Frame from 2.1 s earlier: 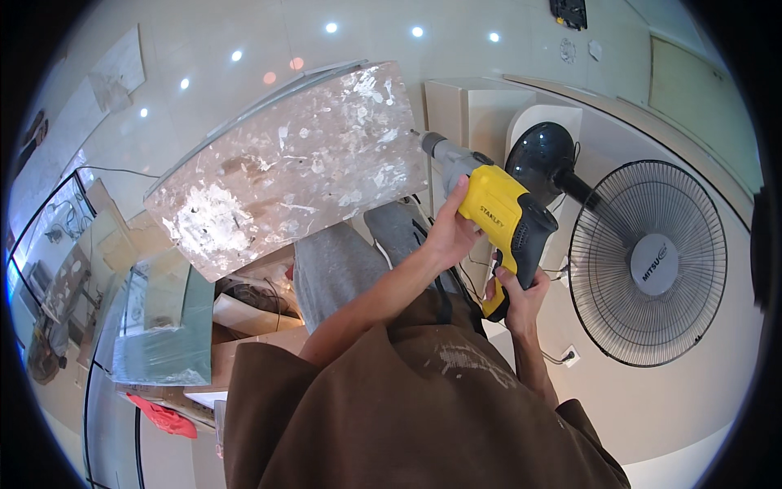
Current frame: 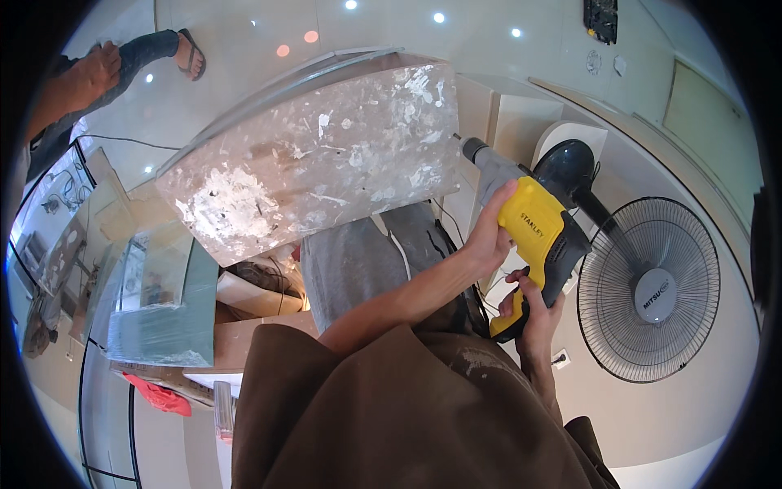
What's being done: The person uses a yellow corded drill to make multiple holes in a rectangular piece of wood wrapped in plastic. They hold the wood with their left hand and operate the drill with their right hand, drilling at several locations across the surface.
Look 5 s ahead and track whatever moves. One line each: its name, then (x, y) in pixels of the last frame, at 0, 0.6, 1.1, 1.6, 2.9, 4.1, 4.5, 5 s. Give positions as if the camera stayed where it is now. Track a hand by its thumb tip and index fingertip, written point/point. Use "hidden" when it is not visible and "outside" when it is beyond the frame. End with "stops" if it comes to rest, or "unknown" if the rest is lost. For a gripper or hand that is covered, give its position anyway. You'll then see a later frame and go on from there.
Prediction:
right hand: (524, 279)/(520, 275) (533, 281)/(527, 273) (527, 281)/(520, 272) (525, 281)/(520, 268) (523, 273)/(519, 270) (533, 271)/(530, 255) (533, 272)/(531, 257) (539, 288)/(537, 271)

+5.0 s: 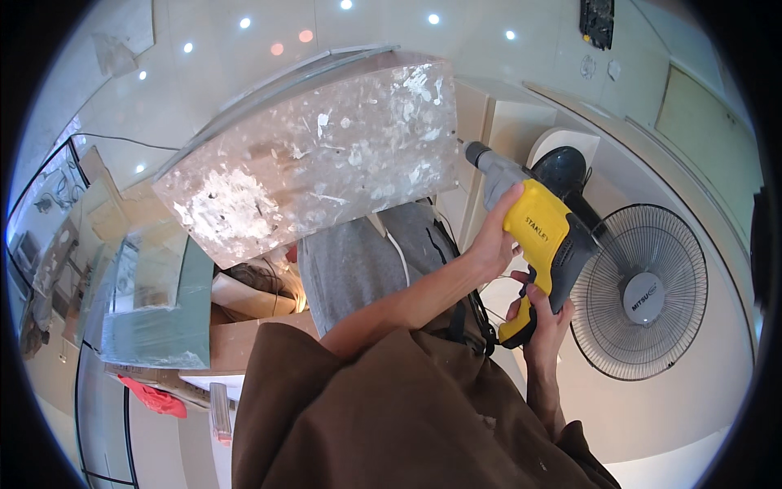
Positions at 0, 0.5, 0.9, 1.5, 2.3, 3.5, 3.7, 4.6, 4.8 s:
yellow corded drill: (541, 225) (523, 239) (436, 211) (480, 274) (499, 231) (519, 207) (521, 208) (526, 203) (527, 204)
left hand: (513, 189)/(535, 198) (505, 213)/(521, 208) (397, 192)/(416, 174) (281, 181)/(267, 155) (337, 70)/(313, 84) (346, 76)/(323, 95) (346, 79)/(325, 97) stops
right hand: (532, 288)/(531, 270) (509, 299)/(512, 272) (448, 276)/(441, 242) (457, 331)/(461, 308) (485, 289)/(487, 269) (505, 257)/(497, 250) (505, 254)/(497, 253) (514, 254)/(512, 256) (519, 255)/(517, 257)

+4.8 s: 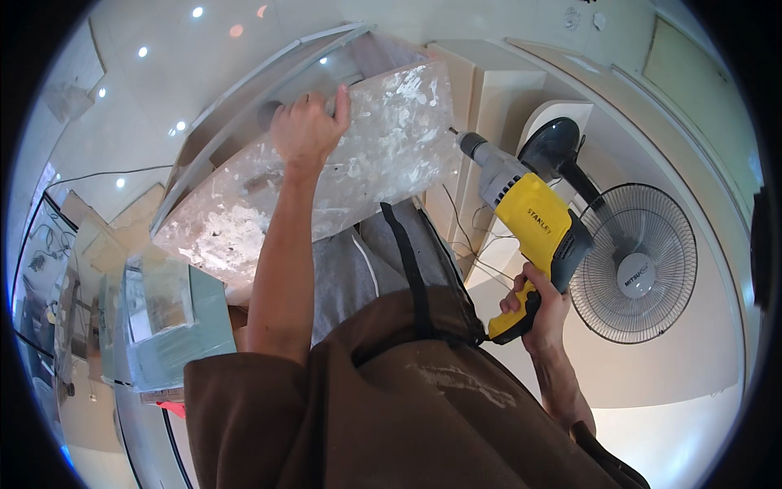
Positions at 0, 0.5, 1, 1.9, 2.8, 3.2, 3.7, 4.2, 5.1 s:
yellow corded drill: (535, 218) (533, 209) (530, 207) (542, 215) (512, 268) (511, 263) (502, 278) (511, 273) (494, 289)
left hand: (341, 90)/(319, 113) (342, 87)/(320, 109) (345, 87)/(321, 111) (346, 88)/(323, 107) (354, 80)/(310, 93) (337, 83)/(308, 71) (411, 148)/(434, 111) (329, 205)/(321, 194) (283, 205)/(271, 201)
right hand: (529, 268)/(526, 266) (531, 264)/(528, 265) (549, 272)/(555, 271) (557, 282)/(562, 281) (505, 314)/(505, 304) (505, 301)/(506, 291) (495, 314)/(493, 306) (510, 309)/(508, 299) (493, 328)/(492, 318)

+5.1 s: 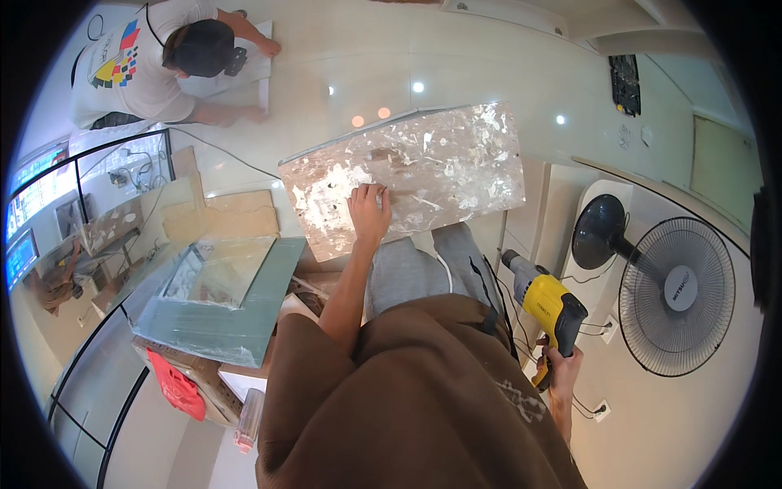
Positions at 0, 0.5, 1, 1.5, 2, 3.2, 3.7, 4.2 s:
yellow corded drill: (549, 303) (547, 304) (546, 301) (547, 304) (571, 279) (556, 259) stops
left hand: (386, 195)/(379, 188) (385, 196)/(376, 180) (383, 194)/(375, 182) (381, 197)/(373, 184) (384, 185)/(377, 178) (364, 195)/(360, 191) stops
right hand: (547, 349)/(546, 341) (542, 351)/(541, 343) (541, 351)/(540, 341) (542, 353)/(540, 340) (562, 329)/(561, 316) (563, 295)/(561, 292) (562, 298)/(561, 294) (560, 295)/(553, 296)

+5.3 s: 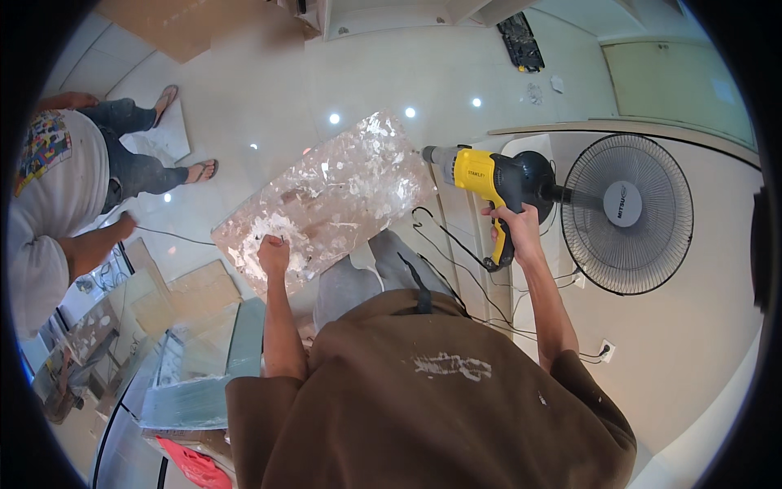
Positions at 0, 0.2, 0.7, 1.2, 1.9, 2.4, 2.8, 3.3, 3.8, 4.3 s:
yellow corded drill: (480, 175) (473, 170) (475, 165) (467, 160) (466, 155) (472, 161) (478, 167) (478, 163) stops
left hand: (286, 243)/(278, 243) (287, 245)/(279, 245) (286, 247)/(280, 248) (290, 242)/(275, 237) (290, 245)/(275, 242) (435, 163)/(474, 164) (449, 157)/(482, 157) (453, 153)/(483, 153) (453, 151)/(484, 153) (453, 150)/(479, 147)
right hand: (494, 213)/(491, 206) (488, 207)/(485, 200) (490, 201)/(488, 195) (474, 190)/(473, 190) (481, 183)/(483, 188) (485, 194)/(486, 195) (487, 202)/(492, 196) (487, 194)/(491, 195) stops

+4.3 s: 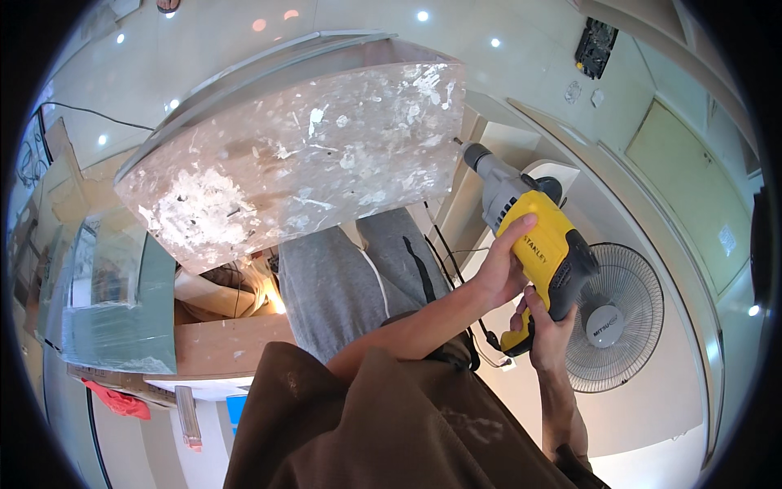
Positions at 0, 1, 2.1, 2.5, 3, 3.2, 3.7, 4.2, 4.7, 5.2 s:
yellow corded drill: (540, 236) (547, 236) (509, 253) (479, 281) (449, 312) (450, 318) (475, 343) (473, 338) (442, 341) (434, 310)
small dark screw: hidden hidden hidden hidden (229, 189) (222, 186) (252, 247) (222, 229) (158, 294) (236, 238)
left hand: (525, 214)/(549, 221) (530, 212)/(555, 219) (418, 256)/(424, 251) (241, 202)/(228, 192) (240, 183)/(238, 178) (233, 182)/(235, 177) (264, 251)/(265, 247) (230, 218)/(230, 213) (153, 302)/(144, 292) (241, 244)/(236, 232)
right hand: (527, 291)/(533, 289) (536, 293)/(537, 285) (504, 319)/(504, 309) (470, 339)/(471, 331) (435, 358)/(439, 356) (434, 362)/(436, 358) (454, 390)/(460, 366) (458, 388)/(466, 363) (447, 384)/(450, 367) (461, 354)/(464, 346)

